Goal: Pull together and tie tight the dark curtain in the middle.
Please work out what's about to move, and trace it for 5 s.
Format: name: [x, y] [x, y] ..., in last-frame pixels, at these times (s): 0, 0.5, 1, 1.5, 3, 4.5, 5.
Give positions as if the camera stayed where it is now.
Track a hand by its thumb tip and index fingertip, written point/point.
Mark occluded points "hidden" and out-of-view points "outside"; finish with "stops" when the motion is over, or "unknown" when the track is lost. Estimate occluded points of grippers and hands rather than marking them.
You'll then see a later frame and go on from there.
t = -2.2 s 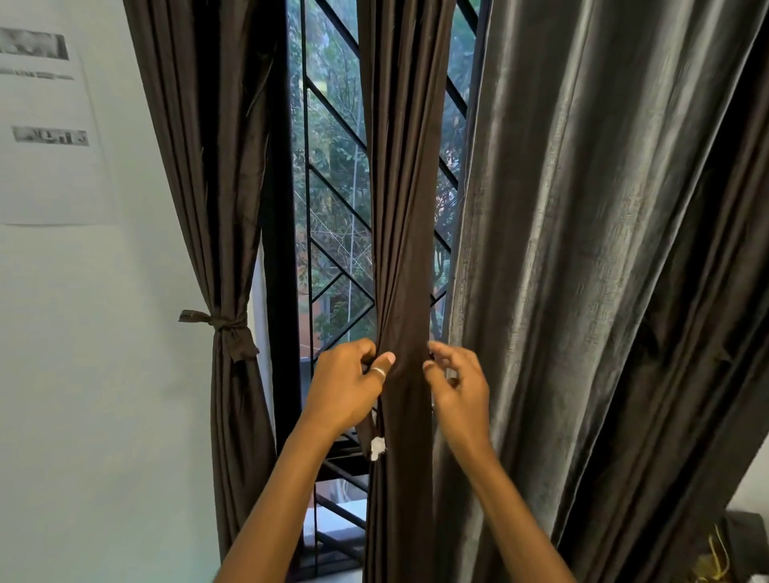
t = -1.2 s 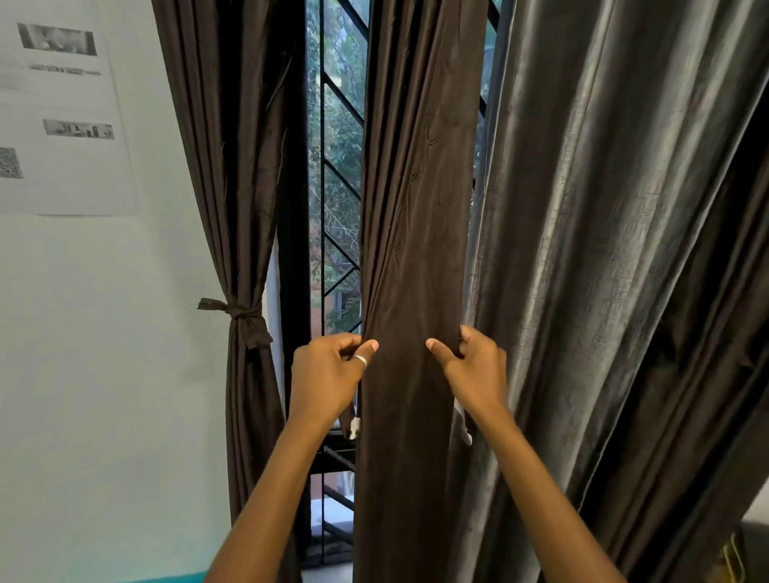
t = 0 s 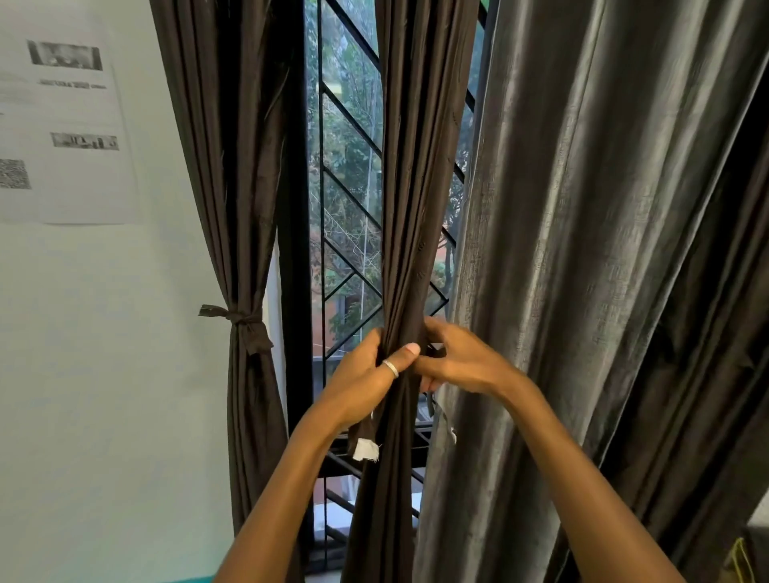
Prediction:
dark brown curtain: [407, 276] [401, 282] [398, 280] [392, 281] [398, 282] [380, 268] [387, 273]
left hand: [416, 343]/[413, 326] [391, 337]/[365, 324] [392, 334]/[374, 332] [391, 329]/[375, 337] [403, 336]/[384, 351] [380, 353]/[374, 321] [387, 360]/[387, 327]
right hand: [406, 361]/[400, 338] [424, 354]/[443, 361] [414, 350]/[408, 362] [408, 354]/[394, 352] [384, 385]/[394, 358] [381, 318]/[400, 304] [399, 329]/[389, 323]

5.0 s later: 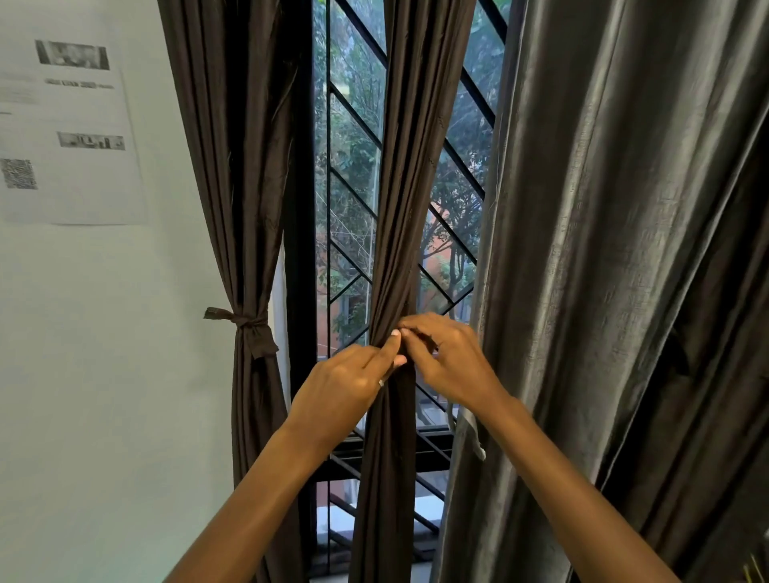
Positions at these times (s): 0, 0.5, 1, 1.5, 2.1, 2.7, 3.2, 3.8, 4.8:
dark brown curtain: [395, 276] [396, 282] [396, 285] [394, 281] [405, 280] [409, 279] [420, 276] [413, 283] [410, 294]
left hand: [394, 366]/[395, 332] [395, 353]/[390, 347] [406, 346]/[398, 346] [406, 342]/[396, 351] [421, 369]/[417, 353] [416, 377]/[424, 358] [402, 346]/[384, 309] [404, 347]/[393, 353] [436, 370]/[403, 344]
right hand: [407, 334]/[397, 327] [385, 393]/[397, 359] [402, 376]/[406, 355] [411, 366]/[406, 352] [434, 365]/[441, 351] [436, 341]/[422, 341] [422, 330]/[410, 346] [418, 346]/[412, 367] [468, 364]/[457, 368]

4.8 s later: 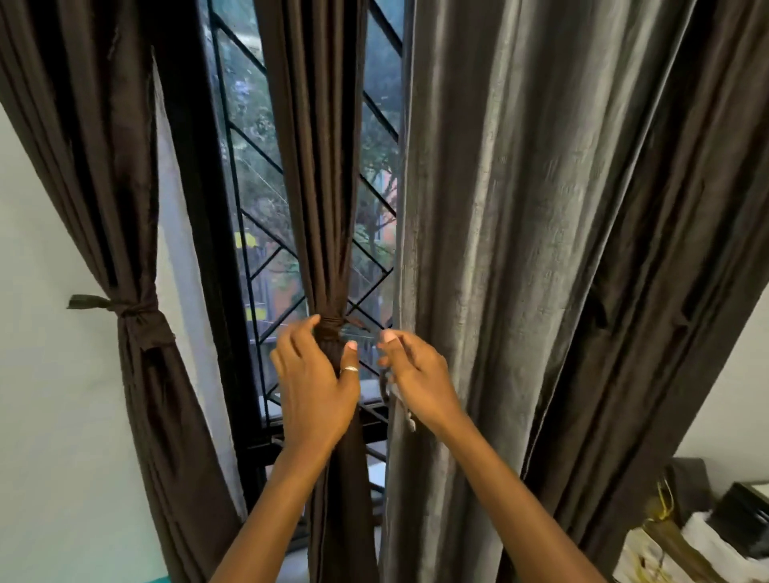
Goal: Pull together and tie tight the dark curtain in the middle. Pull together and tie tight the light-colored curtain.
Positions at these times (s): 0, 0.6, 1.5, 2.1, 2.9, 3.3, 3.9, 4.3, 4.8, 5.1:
dark brown curtain: [327, 264] [321, 284] stops
light grey curtain: [495, 264] [516, 279] [478, 291] [470, 289] [485, 296] [526, 299] [550, 293] [553, 294] [557, 293] [533, 296]
left hand: [351, 345]/[315, 320] [385, 412]/[367, 393] [381, 380]/[382, 395] [351, 391]/[340, 419] [348, 385]/[346, 413] [405, 395]/[404, 423] [441, 404]/[455, 415] [450, 384]/[448, 411] [434, 385]/[430, 412] [433, 380]/[417, 412]
right hand: [386, 335]/[377, 340] [389, 365]/[401, 368] [384, 405]/[380, 424] [442, 415]/[440, 418] [502, 364]/[520, 376] [469, 396]/[485, 407] [450, 406]/[448, 415] [452, 404]/[448, 422] [541, 384]/[548, 369] [571, 372]/[571, 367]

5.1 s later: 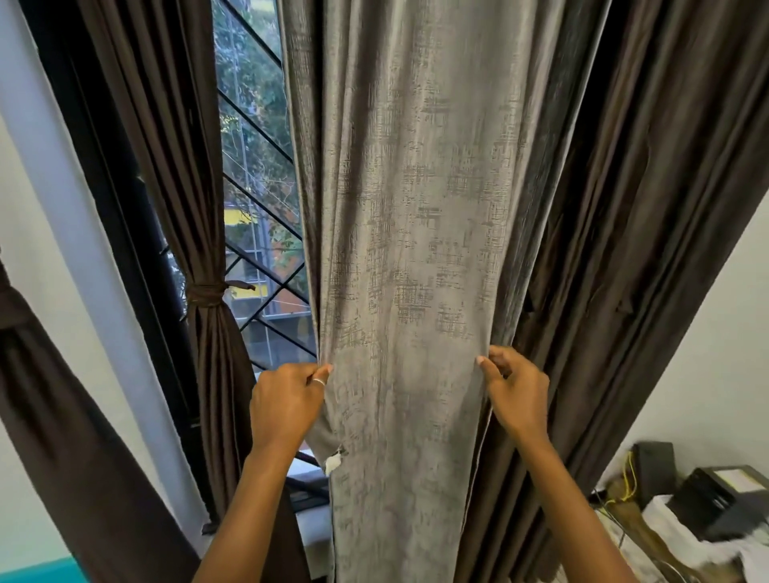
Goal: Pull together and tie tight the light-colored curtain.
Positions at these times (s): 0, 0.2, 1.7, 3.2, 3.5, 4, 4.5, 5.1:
light grey curtain: [412, 276] [410, 277] [452, 285] [439, 266] [467, 277] [478, 285] [483, 284] [475, 290]
left hand: [329, 366]/[303, 399] [320, 362]/[300, 397] [384, 372]/[347, 400] [346, 364]/[322, 399] [372, 370]/[351, 400] [395, 373]/[389, 404] [419, 364]/[400, 401] [403, 385]/[403, 408]
right hand: [483, 359]/[485, 354] [489, 355]/[495, 363] [374, 387]/[386, 348] [481, 360]/[490, 372] [462, 385]/[468, 393] [404, 388]/[405, 397] [412, 389]/[428, 354] [415, 406]/[429, 383]

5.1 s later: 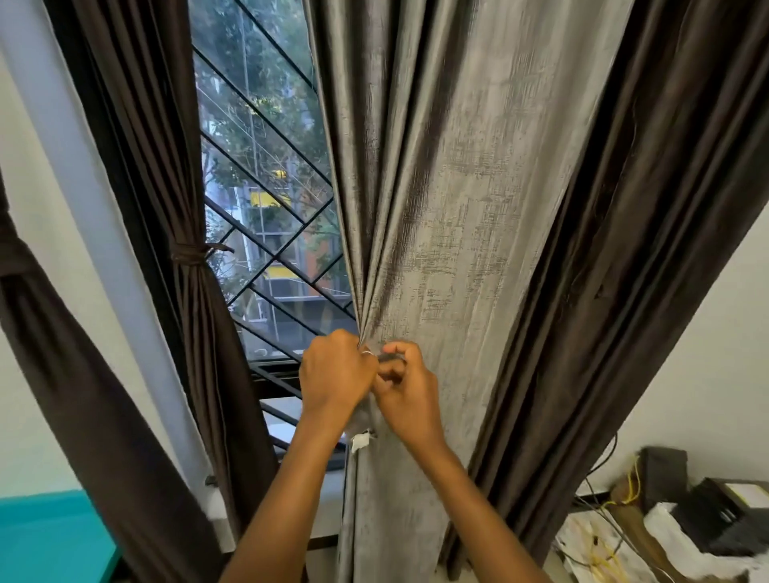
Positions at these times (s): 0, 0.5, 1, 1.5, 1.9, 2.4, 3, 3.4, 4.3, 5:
light grey curtain: [435, 264] [420, 257] [418, 259] [435, 267] [397, 266] [401, 252] [399, 257] [395, 271] [401, 256] [390, 247]
left hand: [358, 352]/[351, 372] [351, 348]/[338, 373] [349, 349]/[327, 377] [353, 346]/[342, 378] [366, 345]/[350, 375] [364, 341]/[362, 362] [371, 329]/[355, 357] [365, 332]/[349, 363] [370, 342]/[382, 347] [365, 346]/[380, 352]
right hand: [369, 373]/[383, 352] [490, 342]/[499, 325] [476, 336]/[479, 331] [501, 364]/[512, 385] [397, 366]/[404, 384] [375, 359]/[370, 370] [367, 362]/[362, 374] [362, 361]/[359, 370] [401, 355]/[395, 332] [404, 367]/[398, 358]

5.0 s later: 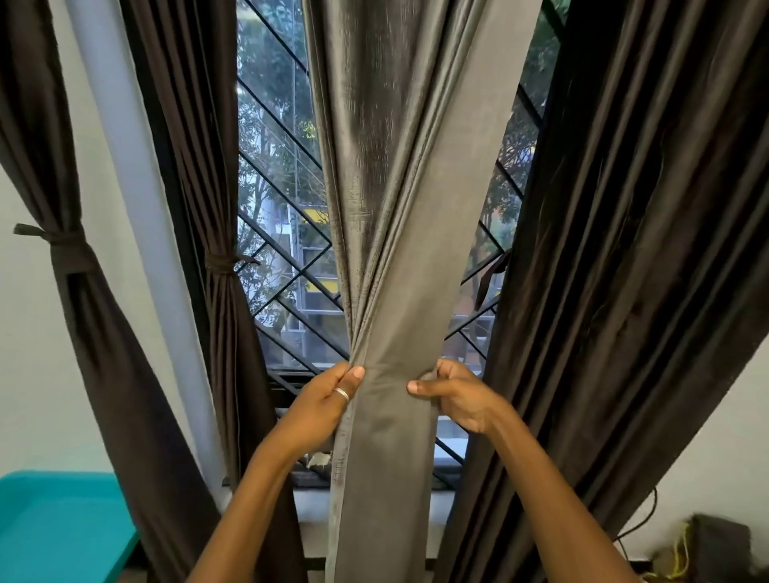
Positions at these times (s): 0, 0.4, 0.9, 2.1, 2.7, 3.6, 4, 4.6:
light grey curtain: [399, 270] [414, 275] [401, 272] [383, 263] [385, 267] [376, 270] [378, 269] [365, 263]
left hand: [363, 367]/[379, 374] [376, 373]/[376, 376] [383, 380]/[398, 375] [382, 379]/[383, 364] [382, 372]/[361, 373] [366, 374]/[354, 379] [372, 363]/[358, 369] [392, 367]/[356, 349]
right hand: [403, 391]/[403, 382] [429, 382]/[434, 373] [372, 411]/[394, 362] [396, 384]/[398, 377] [431, 382]/[415, 378] [384, 429]/[389, 380] [369, 430]/[379, 370] [350, 454]/[347, 445]

